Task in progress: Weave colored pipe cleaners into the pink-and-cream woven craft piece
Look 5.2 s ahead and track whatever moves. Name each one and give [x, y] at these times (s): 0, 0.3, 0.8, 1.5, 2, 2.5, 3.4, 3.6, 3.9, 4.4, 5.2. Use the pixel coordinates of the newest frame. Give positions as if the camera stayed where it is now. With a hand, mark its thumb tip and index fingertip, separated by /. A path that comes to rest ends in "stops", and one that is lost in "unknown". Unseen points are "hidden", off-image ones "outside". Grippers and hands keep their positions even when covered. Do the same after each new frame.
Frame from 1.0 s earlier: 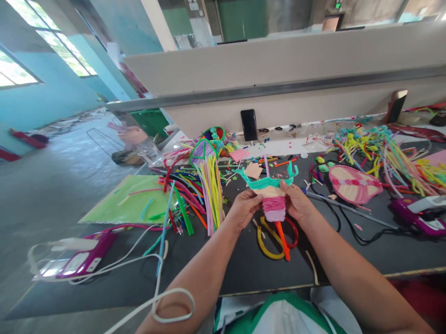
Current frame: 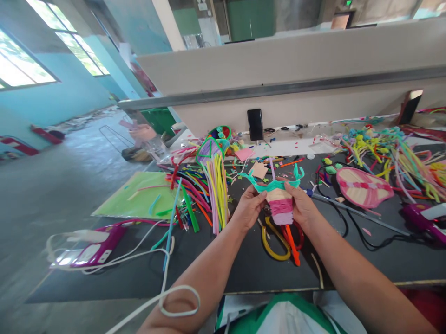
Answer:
left hand: [267, 193]/[265, 186] [260, 188]/[261, 183] [257, 187]/[257, 186] [258, 190]/[254, 188] [260, 190]/[259, 188] [257, 185]/[256, 186] [254, 184]/[257, 183] [256, 184]/[260, 183] [257, 185]/[259, 183] [275, 199]/[277, 194] [276, 201]/[277, 195]
right hand: [284, 183]/[279, 177] [286, 183]/[282, 176] [284, 184]/[282, 176] [284, 185]/[281, 178] [282, 186]/[279, 177] [283, 185]/[282, 178] [295, 178]/[285, 177] [294, 178]/[286, 176] [294, 179]/[287, 179] [296, 178]/[289, 177] [295, 180]/[294, 182]

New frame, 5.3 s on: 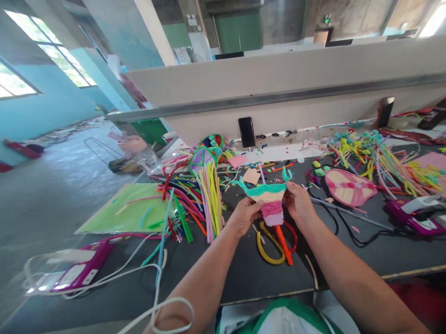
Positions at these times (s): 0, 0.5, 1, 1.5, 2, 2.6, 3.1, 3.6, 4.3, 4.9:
left hand: [263, 201]/[265, 197] [249, 192]/[249, 195] [250, 192]/[254, 194] [252, 193]/[255, 191] [253, 194]/[256, 193] [251, 193]/[256, 191] [250, 192]/[254, 186] [244, 191]/[249, 190] [253, 195]/[256, 191] [257, 198]/[258, 190]
right hand: [286, 183]/[286, 184] [287, 183]/[285, 183] [286, 183]/[283, 181] [287, 181]/[284, 182] [290, 183]/[285, 183] [283, 184]/[278, 186] [282, 185]/[279, 187] [285, 183]/[279, 184] [300, 180]/[279, 182] [286, 184]/[281, 184]

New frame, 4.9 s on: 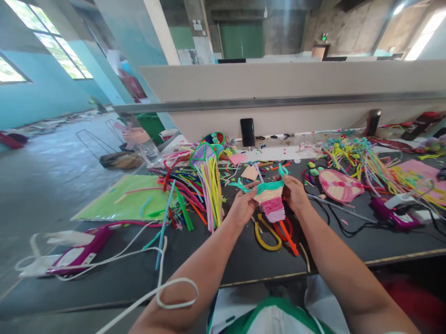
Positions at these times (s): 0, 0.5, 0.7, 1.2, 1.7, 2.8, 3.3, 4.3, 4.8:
pink-and-cream woven craft piece: [270, 200] [273, 202] [266, 197] [249, 197] [226, 202] [220, 206] [214, 206] [225, 201] [218, 215]
scissors with red and yellow handles: [263, 225] [263, 225] [263, 225] [266, 229] [273, 210] [268, 200] [267, 202] [276, 202] [281, 198]
left hand: [258, 188]/[258, 182] [262, 190]/[264, 185] [255, 185]/[259, 181] [244, 177]/[250, 176] [220, 182]/[227, 181] [219, 184]/[219, 189] [213, 188]/[215, 191] [210, 186]/[209, 183] [223, 208]/[223, 199]
right hand: [284, 177]/[279, 178] [284, 175]/[280, 178] [308, 164]/[306, 159] [268, 229]/[270, 219] [277, 220]/[273, 204] [261, 211]/[258, 201] [260, 212]/[256, 203] [272, 202]/[272, 189] [271, 197]/[274, 188]

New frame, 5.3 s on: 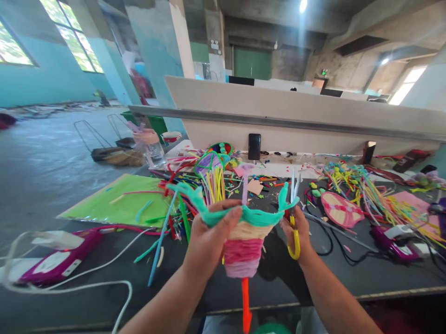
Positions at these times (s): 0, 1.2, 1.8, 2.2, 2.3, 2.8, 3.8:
pink-and-cream woven craft piece: [243, 241] [223, 225] [229, 229] [230, 230] [230, 230] [231, 230] [229, 240]
scissors with red and yellow handles: [292, 218] [291, 261] [294, 266] [292, 266] [291, 266] [289, 264] [282, 274]
left hand: [239, 212]/[240, 205] [216, 207]/[217, 203] [220, 216]/[221, 209] [220, 216]/[221, 210] [220, 216]/[221, 209] [220, 214]/[221, 208] [233, 231]/[234, 224]
right hand: [279, 218]/[281, 209] [293, 286]/[277, 272] [291, 291]/[276, 276] [290, 290]/[275, 275] [287, 289]/[274, 273] [284, 284]/[272, 268] [276, 293]/[263, 281]

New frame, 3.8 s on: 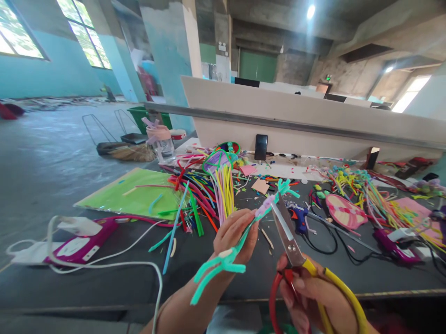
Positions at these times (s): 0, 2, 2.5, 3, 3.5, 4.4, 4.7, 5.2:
pink-and-cream woven craft piece: [249, 229] [252, 218] [267, 232] [278, 238] [239, 208] [268, 216] [267, 212] [270, 213]
scissors with red and yellow handles: [299, 263] [294, 289] [306, 262] [294, 252] [296, 215] [275, 234] stops
left hand: [252, 222]/[255, 214] [247, 202]/[247, 200] [267, 213]/[272, 209] [282, 216]/[283, 211] [235, 185]/[238, 184] [251, 194]/[259, 196] [249, 194]/[252, 194] [254, 198]/[252, 202]
right hand: [294, 279]/[280, 269] [294, 314]/[277, 301] [294, 263]/[292, 241] [283, 251]/[279, 233] [287, 220]/[292, 214] [286, 198]/[288, 206] [287, 198]/[288, 205] [292, 196]/[291, 205]

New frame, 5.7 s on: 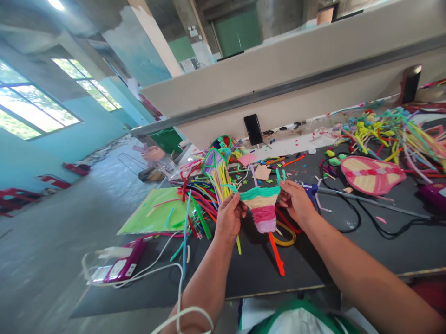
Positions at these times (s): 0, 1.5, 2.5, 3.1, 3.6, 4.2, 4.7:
pink-and-cream woven craft piece: [262, 209] [262, 209] [269, 201] [267, 204] [267, 215] [269, 209] [271, 200]
yellow pipe cleaner: hidden hidden hidden [220, 190] [199, 185] [246, 168] [240, 180]
right hand: [280, 182]/[287, 191] [280, 183]/[280, 187] [284, 181]/[283, 182] [281, 183]/[280, 185] [276, 189]/[274, 190] [279, 186]/[278, 187] [285, 180]/[283, 183]

